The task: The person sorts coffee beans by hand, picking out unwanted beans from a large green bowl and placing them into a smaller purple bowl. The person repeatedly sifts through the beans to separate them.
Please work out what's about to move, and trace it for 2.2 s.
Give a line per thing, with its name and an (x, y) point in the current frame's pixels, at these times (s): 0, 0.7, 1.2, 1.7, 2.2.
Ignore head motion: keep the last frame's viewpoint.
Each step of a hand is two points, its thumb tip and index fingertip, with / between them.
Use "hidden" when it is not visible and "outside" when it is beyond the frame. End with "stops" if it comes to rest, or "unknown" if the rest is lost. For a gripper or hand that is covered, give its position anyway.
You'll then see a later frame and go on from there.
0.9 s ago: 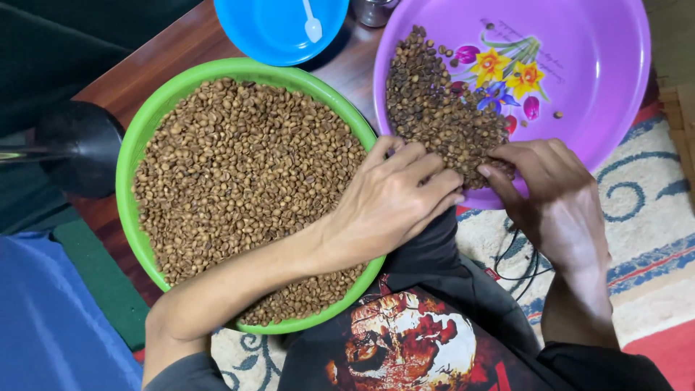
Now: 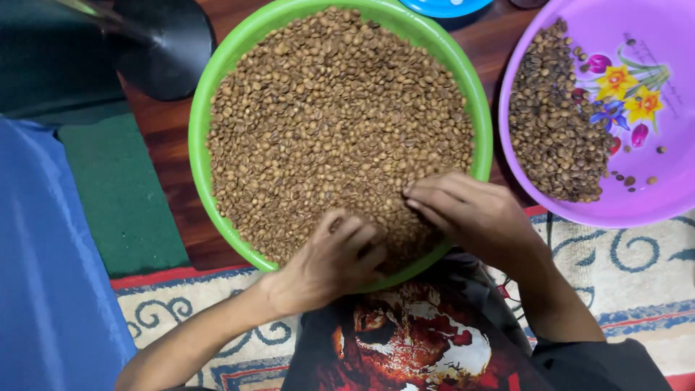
light brown coffee beans: (339, 141) (320, 146) (320, 146) (312, 146) (313, 149)
left hand: (385, 276)/(375, 252) (349, 266)/(343, 220) (336, 281)/(328, 264) (326, 284)/(321, 250) (310, 202)/(319, 196)
right hand: (414, 210)/(409, 198) (360, 208)/(372, 196) (372, 233)/(385, 225) (360, 243)/(368, 227) (350, 232)/(349, 203)

